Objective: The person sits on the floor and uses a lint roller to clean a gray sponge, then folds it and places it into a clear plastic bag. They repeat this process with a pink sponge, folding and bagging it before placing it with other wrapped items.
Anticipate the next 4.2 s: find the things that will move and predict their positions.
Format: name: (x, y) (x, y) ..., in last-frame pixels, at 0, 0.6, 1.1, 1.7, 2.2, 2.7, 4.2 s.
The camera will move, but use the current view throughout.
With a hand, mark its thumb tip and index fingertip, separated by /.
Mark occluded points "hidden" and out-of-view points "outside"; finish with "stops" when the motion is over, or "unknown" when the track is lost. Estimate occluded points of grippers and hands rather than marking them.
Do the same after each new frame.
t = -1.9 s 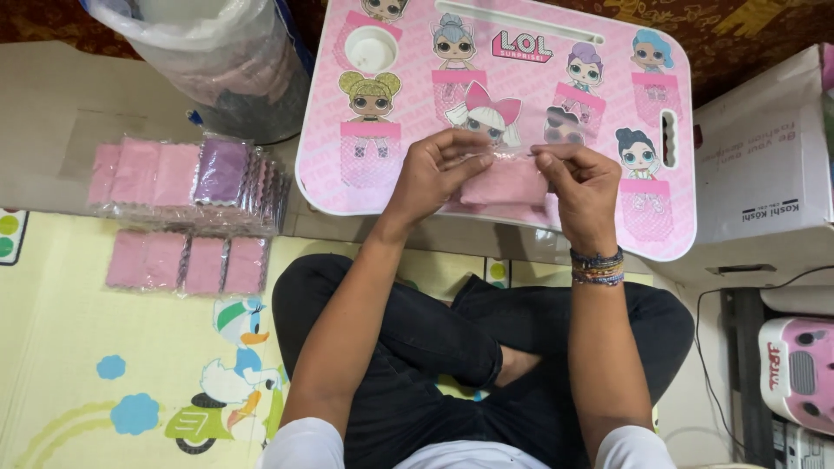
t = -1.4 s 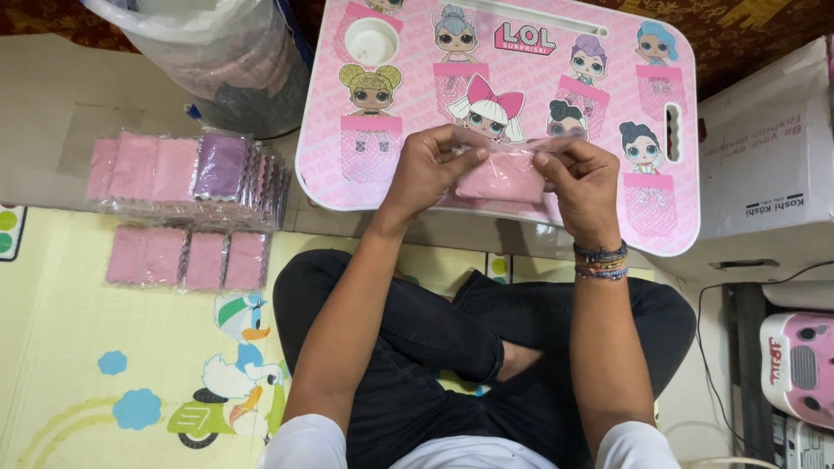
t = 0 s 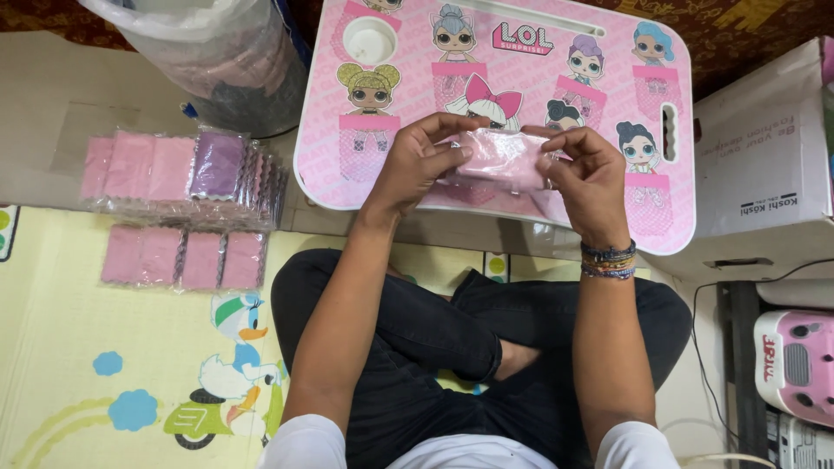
pink cloth in clear plastic bag: (500, 159) (504, 158) (499, 163) (519, 149) (531, 145) (519, 151) (512, 163)
left hand: (476, 154)/(479, 119) (464, 128)/(491, 126) (487, 151)/(485, 125) (490, 152)/(473, 115) (493, 147)/(485, 146) (486, 144)/(478, 139) (491, 154)/(494, 128)
right hand: (537, 161)/(548, 149) (530, 158)/(545, 134) (532, 161)/(540, 134) (548, 151)/(559, 134) (559, 151)/(573, 135) (549, 157)/(561, 143) (542, 159)/(549, 145)

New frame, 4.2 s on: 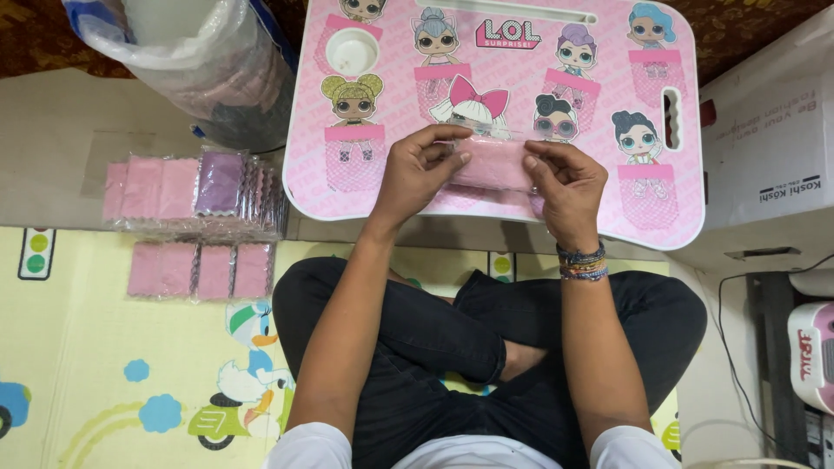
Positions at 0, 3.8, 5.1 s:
right hand: (524, 157)/(531, 143) (445, 136)/(448, 133) (445, 142)/(447, 137)

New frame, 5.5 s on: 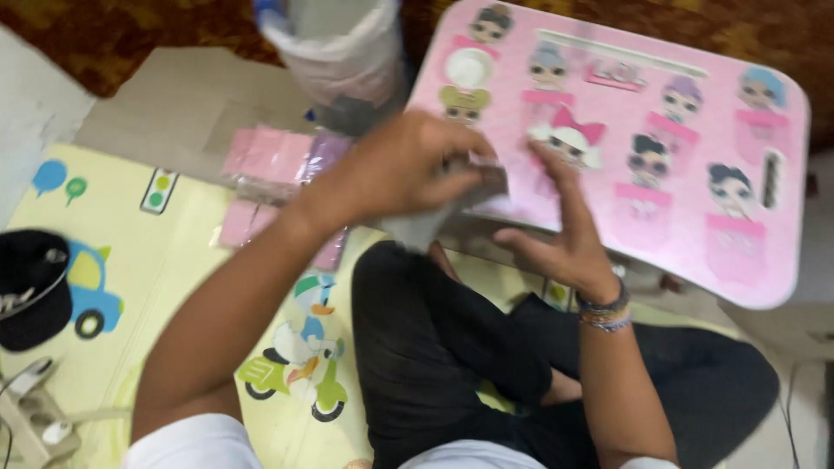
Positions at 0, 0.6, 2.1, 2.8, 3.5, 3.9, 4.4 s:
gray sponge cloth: (450, 205) (625, 185) (614, 162) stops
blue lint roller: hidden hidden outside outside (675, 196) (666, 130) (678, 211)
left hand: (491, 174)/(496, 170) (563, 146)/(557, 108) (553, 179)/(546, 158) (546, 181)/(541, 157) stops
right hand: (501, 232)/(534, 155) (685, 179)/(732, 143) outside outside (681, 232)/(704, 210) (672, 160)/(689, 140) (689, 253)/(704, 227)

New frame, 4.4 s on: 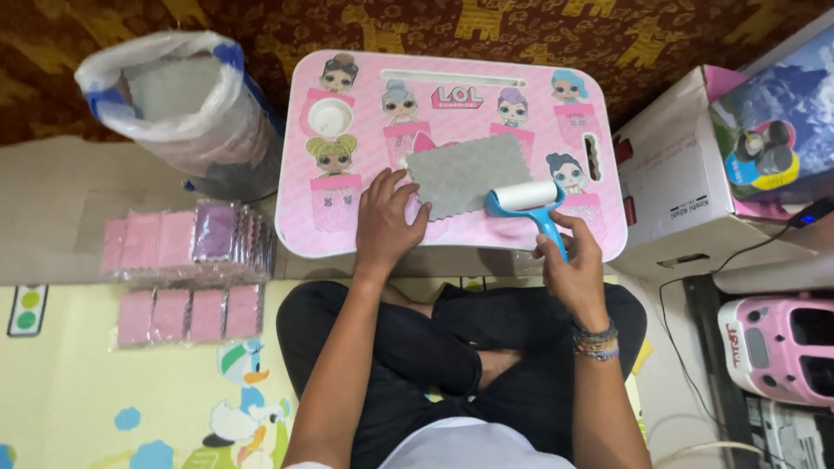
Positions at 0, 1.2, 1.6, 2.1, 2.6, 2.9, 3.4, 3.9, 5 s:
blue lint roller: (529, 205) (492, 212) (455, 153) (481, 216) (434, 154) (447, 182) (488, 204) (461, 150) (498, 172)
left hand: (427, 206)/(416, 189) (427, 202)/(414, 185) (420, 197)/(408, 179) (410, 189)/(399, 174) (400, 185)/(387, 166) (396, 183)/(384, 167) (417, 196)/(394, 168) (423, 201)/(401, 173) (427, 199)/(405, 174)
right hand: (543, 238)/(549, 214) (508, 252)/(512, 223) (466, 181)/(471, 159) (498, 255)/(501, 227) (446, 183)/(450, 160) (461, 219)/(464, 195) (504, 238)/(507, 213) (472, 180)/(478, 159) (512, 204)/(519, 180)

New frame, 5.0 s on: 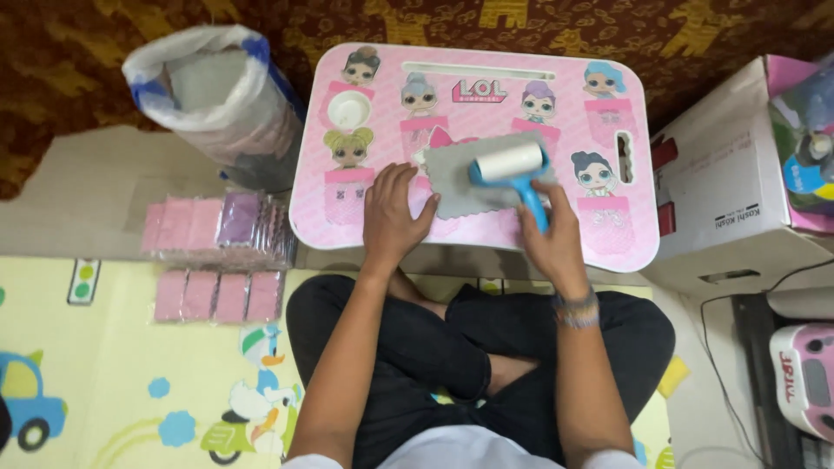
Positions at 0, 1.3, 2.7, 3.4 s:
blue lint roller: (512, 171) (551, 194) (499, 151) (482, 183)
right hand: (524, 205)/(534, 180) (575, 227)/(577, 205) (511, 178)/(518, 156) (497, 216)/(505, 193)

